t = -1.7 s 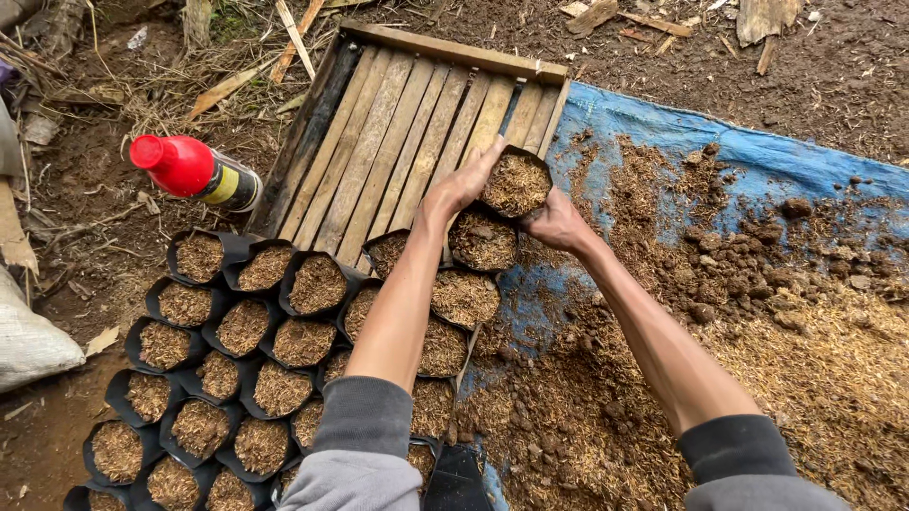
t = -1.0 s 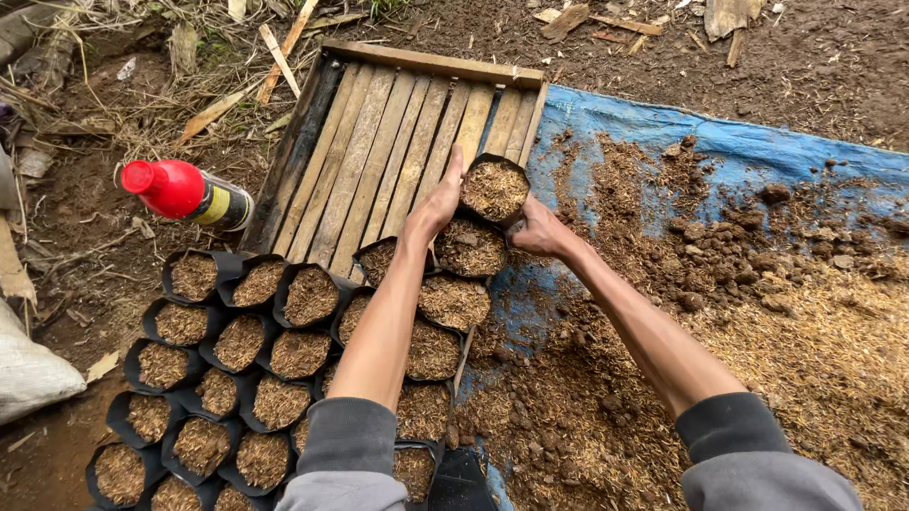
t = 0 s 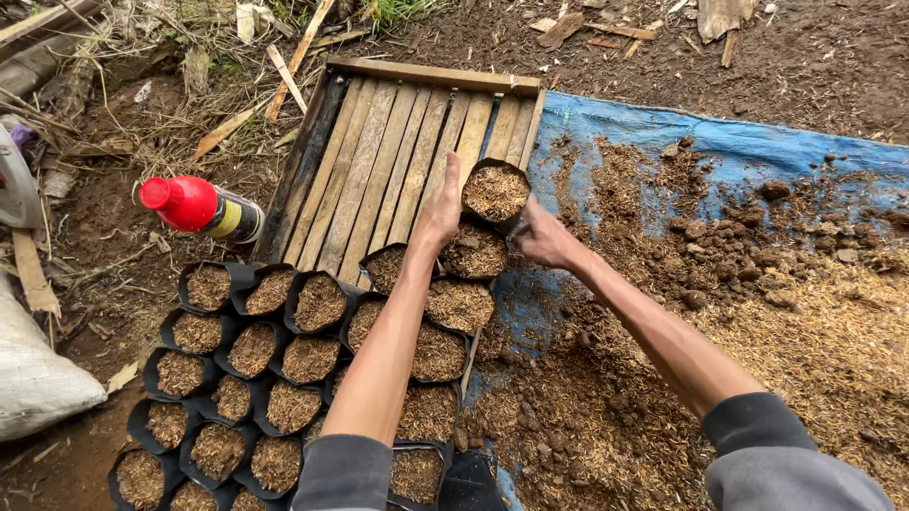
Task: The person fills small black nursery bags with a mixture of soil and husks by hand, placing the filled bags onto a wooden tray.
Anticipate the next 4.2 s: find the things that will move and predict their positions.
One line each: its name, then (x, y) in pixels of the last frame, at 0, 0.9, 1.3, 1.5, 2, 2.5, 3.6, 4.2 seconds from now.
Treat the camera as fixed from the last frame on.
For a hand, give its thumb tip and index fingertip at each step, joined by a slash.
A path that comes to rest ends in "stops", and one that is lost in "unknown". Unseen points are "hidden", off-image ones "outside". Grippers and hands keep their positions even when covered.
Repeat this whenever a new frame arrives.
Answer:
left hand: (455, 143)/(460, 164) (471, 243)/(438, 213) (445, 249)/(429, 226) (432, 290)/(417, 259) (434, 343)/(423, 312) outside outside outside
right hand: (522, 240)/(518, 217) (542, 228)/(547, 176) (598, 246)/(594, 214) (636, 292)/(632, 269) (737, 436)/(723, 417) outside outside outside

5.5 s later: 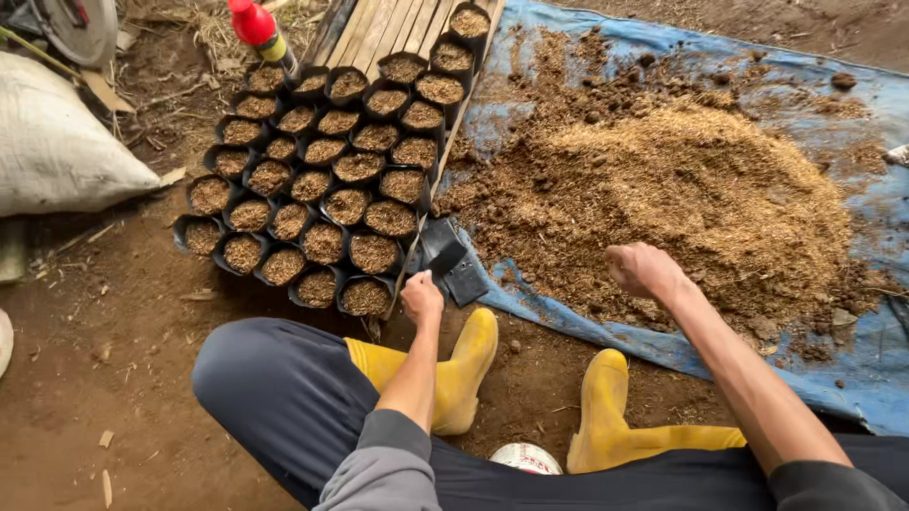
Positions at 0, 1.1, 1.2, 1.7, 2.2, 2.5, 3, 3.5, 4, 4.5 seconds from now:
empty black nursery bag: (440, 253) (538, 272) (534, 273) (535, 261) (570, 266) (571, 272) (569, 274) (561, 267) (561, 250) (580, 221)
flat black nursery bag: hidden hidden hidden hidden hidden hidden hidden (527, 249) (461, 297) (462, 298)
left hand: (427, 273)/(430, 275) (530, 230)/(519, 257) (505, 237)/(520, 257) (521, 236)/(529, 237) (576, 253)/(579, 254) (582, 259)/(584, 260) (587, 255)/(592, 261) (506, 233)/(520, 245) (420, 283)/(421, 293) (566, 173)/(607, 211)
right hand: (616, 270)/(609, 269) (550, 299)/(545, 284) (552, 290)/(544, 282) (572, 306)/(547, 265) (586, 243)/(591, 229) (589, 249)/(591, 236) (587, 255)/(584, 251) (583, 263)/(579, 263) (585, 248)/(579, 247) (603, 250)/(590, 238)

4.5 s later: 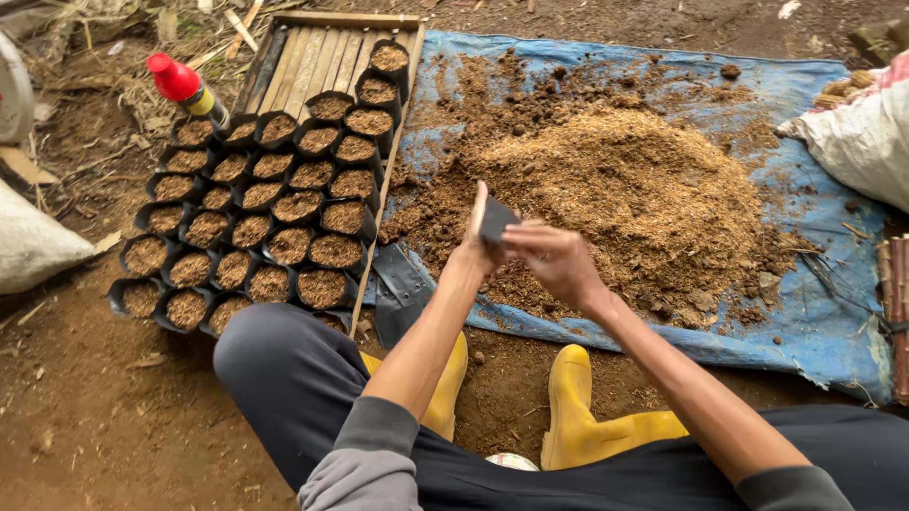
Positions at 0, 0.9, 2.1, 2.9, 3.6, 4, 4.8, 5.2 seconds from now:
empty black nursery bag: (497, 223) (605, 211) (577, 205) (583, 211) (592, 209) (590, 211) (577, 220) (578, 207)
flat black nursery bag: hidden hidden hidden hidden hidden (610, 79) (489, 257) (432, 254)
left hand: (478, 181)/(525, 211) (616, 154)/(613, 194) (600, 165)/(576, 178) (613, 179)/(577, 175) (595, 184)/(596, 208) (532, 181)/(540, 203) (398, 271)/(401, 278) (456, 268)/(435, 274)
right hand: (518, 246)/(505, 237) (625, 215)/(616, 224) (595, 220)/(588, 219) (594, 223)/(591, 225) (598, 220)/(589, 222) (611, 212)/(602, 217) (604, 213)/(598, 217) (603, 202)/(595, 205)

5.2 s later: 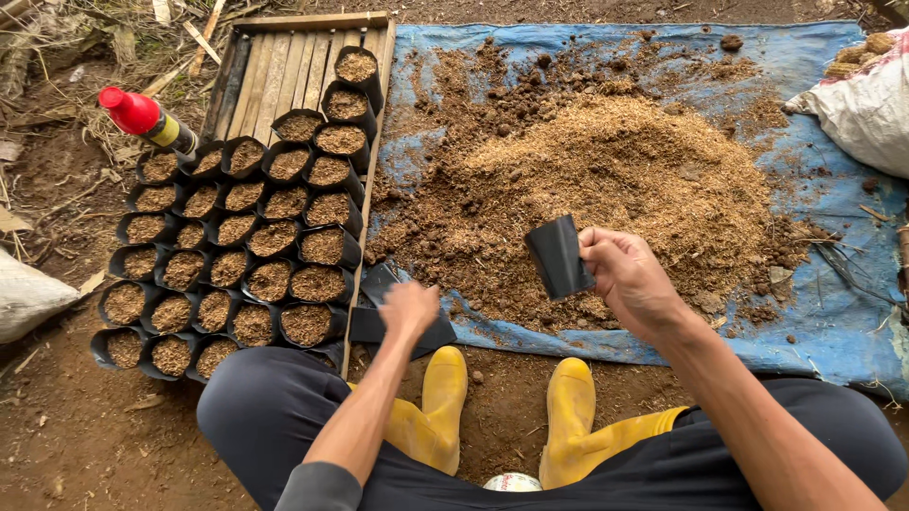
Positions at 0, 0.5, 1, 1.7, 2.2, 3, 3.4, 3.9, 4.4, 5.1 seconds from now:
empty black nursery bag: (555, 257) (549, 248) (523, 265) (535, 237) (539, 238) (536, 239) (540, 239) (541, 238) (529, 252) (500, 257)
left hand: (440, 297)/(420, 304) (487, 237)/(502, 241) (529, 252)/(516, 240) (538, 253)/(532, 235) (542, 257)/(536, 242) (541, 256)/(537, 244) (541, 258)/(543, 248) (543, 262)/(541, 241) (546, 263)/(539, 252) (464, 243)/(467, 246)
right hand: (582, 251)/(573, 255) (607, 245)/(595, 248) (536, 264)/(534, 253) (536, 269)/(537, 250) (540, 271)/(539, 259) (541, 270)/(540, 264) (545, 270)/(543, 262) (545, 271)/(546, 265) (546, 274)/(545, 271) (547, 250)/(555, 221)

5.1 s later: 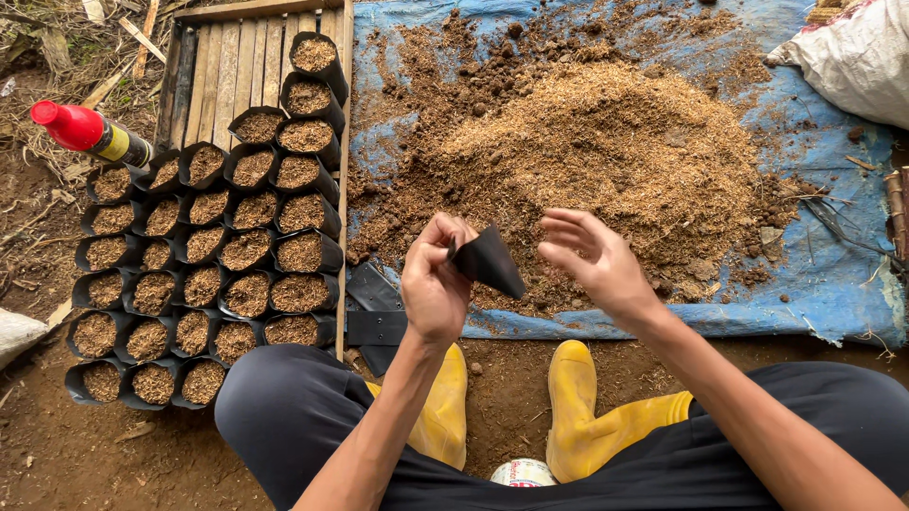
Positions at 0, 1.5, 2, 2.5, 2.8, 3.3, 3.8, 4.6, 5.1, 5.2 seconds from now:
empty black nursery bag: (489, 261) (527, 302) (510, 257) (519, 276) (518, 277) (537, 278) (541, 284) (530, 276) (515, 272) (519, 272)
left hand: (448, 249)/(452, 253) (545, 269)/(539, 252) (522, 248)/(513, 236) (535, 258)/(530, 252) (532, 259)/(530, 254) (536, 260)/(478, 243) (529, 260)/(533, 258) (517, 253)/(526, 261) (498, 236)/(494, 251) (499, 231)/(493, 244)
right hand: (539, 248)/(544, 213) (545, 254)/(545, 245) (549, 256)/(539, 253) (546, 268)/(539, 271) (546, 269)/(542, 274) (554, 262)/(556, 265) (554, 264)/(552, 267) (528, 277)/(547, 263) (534, 270)/(547, 285) (543, 257)/(547, 281)

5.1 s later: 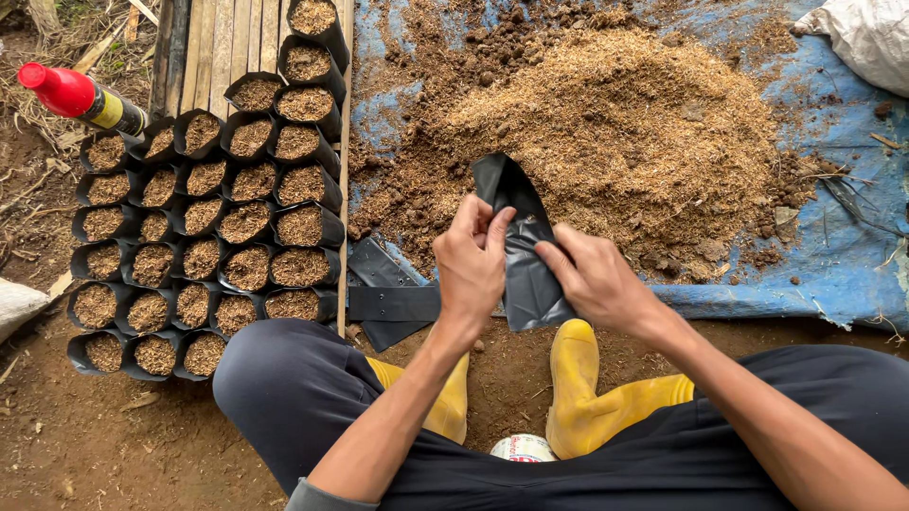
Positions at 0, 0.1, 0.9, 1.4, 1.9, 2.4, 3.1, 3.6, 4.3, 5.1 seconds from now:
empty black nursery bag: (523, 248) (526, 248) (557, 234) (560, 235) (550, 232) (552, 239) (544, 248) (494, 246) (531, 281) (536, 275)
left hand: (506, 210)/(501, 226) (507, 205)/(501, 219) (586, 278)/(566, 246) (581, 271)/(569, 250) (569, 273)/(567, 273) (575, 275)/(576, 264) (581, 283)/(579, 283) (540, 246)/(540, 249) (498, 266)/(495, 274) (502, 271)/(511, 266)
right hand: (542, 246)/(555, 263) (552, 233)/(555, 258) (561, 220)/(546, 236) (571, 229)/(561, 238) (565, 231)/(559, 249) (560, 223)/(554, 248) (558, 233)/(552, 257) (526, 231)/(528, 240) (571, 291)/(569, 288) (557, 266)/(550, 252)

